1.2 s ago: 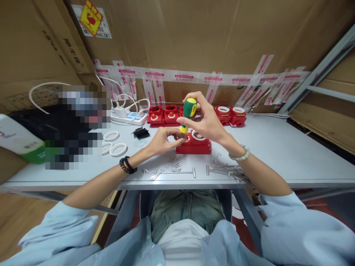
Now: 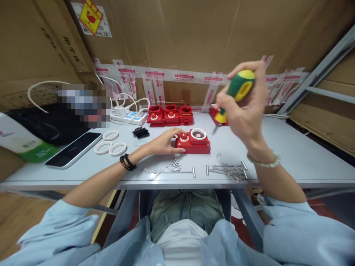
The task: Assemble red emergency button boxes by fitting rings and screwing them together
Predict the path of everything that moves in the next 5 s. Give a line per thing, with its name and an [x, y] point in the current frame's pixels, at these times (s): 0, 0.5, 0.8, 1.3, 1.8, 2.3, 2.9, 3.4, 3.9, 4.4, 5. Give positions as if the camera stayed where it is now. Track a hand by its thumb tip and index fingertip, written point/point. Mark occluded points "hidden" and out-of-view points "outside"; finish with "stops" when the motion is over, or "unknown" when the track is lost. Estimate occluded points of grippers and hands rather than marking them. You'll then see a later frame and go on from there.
green and yellow screwdriver: [233, 96] [237, 156] [232, 155] [240, 122] [225, 138] [222, 135] [224, 135] [223, 133] [223, 131] [222, 128] [224, 128]
assembled red button box with white ring: [193, 142] [191, 141] [191, 141] [186, 139] [184, 133] [183, 130] [185, 132] [186, 132] [186, 129] stops
left hand: [186, 150]/[187, 137] [183, 150]/[185, 136] [183, 150]/[186, 135] [180, 148]/[183, 124] [183, 144]/[183, 123] [182, 142]/[180, 120] [183, 143]/[181, 122] [185, 143]/[182, 122] [186, 139]/[181, 120] [187, 138]/[180, 120] [185, 137]/[178, 118]
right hand: [214, 94]/[225, 85] [228, 163]/[233, 163] [226, 159]/[231, 162] [220, 120]/[225, 122] [208, 140]/[210, 140] [204, 138]/[207, 138] [207, 138]/[209, 138] [203, 135]/[210, 136] [202, 129]/[210, 131] [201, 126]/[210, 128] [206, 128]/[208, 129]

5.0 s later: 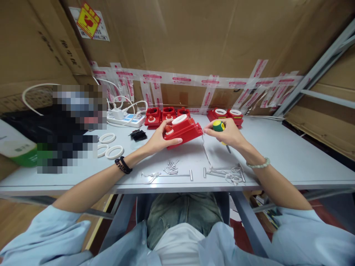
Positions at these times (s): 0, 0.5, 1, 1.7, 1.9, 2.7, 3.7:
green and yellow screwdriver: [221, 131] [219, 130] [218, 129] [233, 121] [246, 117] [232, 120] [220, 142]
assembled red button box with white ring: [183, 130] [181, 129] [181, 128] [181, 128] [181, 130] [181, 129] [181, 140]
left hand: [182, 140]/[175, 121] [181, 141]/[175, 118] [182, 141]/[176, 117] [181, 141]/[174, 118] [181, 142]/[174, 119] [181, 142]/[175, 119] [180, 152]/[178, 132]
right hand: [203, 130]/[205, 131] [202, 132]/[204, 132] [204, 132]/[204, 131] [224, 110]/[225, 117] [248, 100]/[246, 112] [238, 105]/[241, 113] [223, 141]/[227, 138]

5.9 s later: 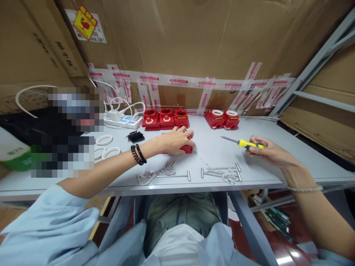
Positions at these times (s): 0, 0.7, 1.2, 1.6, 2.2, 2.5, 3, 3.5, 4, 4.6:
green and yellow screwdriver: [246, 144] [239, 142] [241, 139] [244, 138] [243, 136] [243, 136] [246, 137] [212, 135] [208, 123] [202, 111]
assembled red button box with white ring: [182, 143] [169, 111] [153, 92] [199, 139] [203, 143] [204, 145] [204, 143] [199, 142] [205, 129] [201, 119]
small metal hammer with white cord: [207, 165] [225, 161] [203, 146] [209, 152] hidden hidden hidden hidden hidden hidden
left hand: [184, 151]/[194, 149] [178, 114]/[183, 109] [166, 100]/[169, 92] [199, 145]/[208, 146] [205, 152]/[213, 156] [205, 153]/[214, 160] [204, 149]/[212, 153] [167, 134]/[173, 131] [163, 138]/[168, 134] [167, 136]/[170, 131]
right hand: [245, 148]/[250, 147] [238, 144]/[245, 143] [241, 141]/[248, 140] [245, 141]/[251, 140] [244, 139]/[249, 138] [242, 138]/[246, 136] [235, 131]/[239, 135] [204, 146]/[210, 138] [202, 130]/[211, 124] [199, 113]/[209, 112]

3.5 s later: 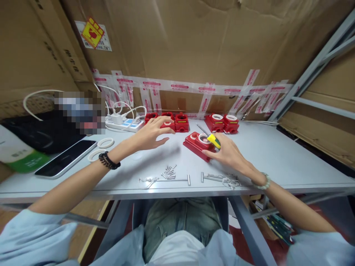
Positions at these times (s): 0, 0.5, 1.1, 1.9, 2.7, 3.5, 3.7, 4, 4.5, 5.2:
green and yellow screwdriver: [212, 139] [208, 127] [203, 115] [212, 128] [208, 144] [213, 147] stops
assembled red button box with white ring: [199, 146] [203, 133] [200, 123] [201, 121] stops
red box cover with yellow label: [181, 120] [181, 120] [181, 120] [184, 127] [190, 132] [202, 121] [201, 122] [202, 123] [205, 120] [208, 126]
red box base with black switch: [182, 129] [182, 129] [182, 129] [186, 137] [188, 145] [188, 145] [188, 145] [188, 145] [188, 145] [183, 154]
left hand: [168, 138]/[174, 135] [164, 142]/[169, 138] [168, 140]/[171, 135] [180, 133]/[185, 130] [191, 136]/[188, 134] unknown
right hand: [204, 150]/[210, 142] [202, 133]/[211, 128] [199, 117]/[209, 116] [205, 132]/[212, 135] [205, 146]/[208, 140] [199, 132]/[209, 115] [199, 133]/[209, 116] [199, 133]/[208, 116] [203, 129]/[214, 113] [209, 124]/[211, 119]

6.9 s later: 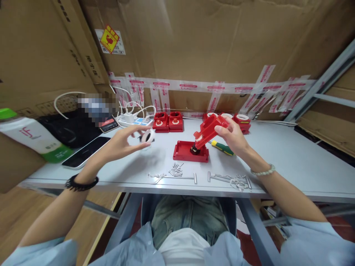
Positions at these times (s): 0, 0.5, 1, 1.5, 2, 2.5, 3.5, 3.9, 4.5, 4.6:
red box cover with yellow label: [210, 131] [206, 133] [205, 134] [206, 134] [205, 136] [204, 138] stops
white plastic ring: [148, 137] [197, 131] [195, 133] [197, 134] [196, 135] stops
left hand: [150, 144]/[151, 130] [199, 143]/[201, 121] [197, 146]/[200, 123] [197, 148]/[203, 124] [197, 149]/[201, 124] [197, 148]/[197, 126] [197, 152]/[203, 129] stops
right hand: [213, 127]/[214, 120] [202, 150]/[210, 122] [200, 153]/[210, 122] [201, 152]/[210, 123] [201, 153]/[209, 123] [199, 157]/[208, 124] [200, 157]/[209, 124] stops

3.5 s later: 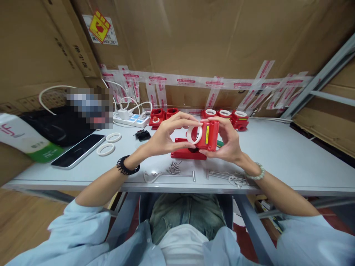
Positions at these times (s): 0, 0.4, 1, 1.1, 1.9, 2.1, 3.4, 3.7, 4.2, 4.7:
left hand: [196, 150]/[203, 126] [196, 150]/[201, 123] [196, 151]/[201, 124] [197, 151]/[200, 124] [198, 150]/[200, 124] [197, 151]/[203, 122] [198, 147]/[202, 119] [196, 146]/[205, 123] [197, 145]/[203, 118] [197, 144]/[205, 121]

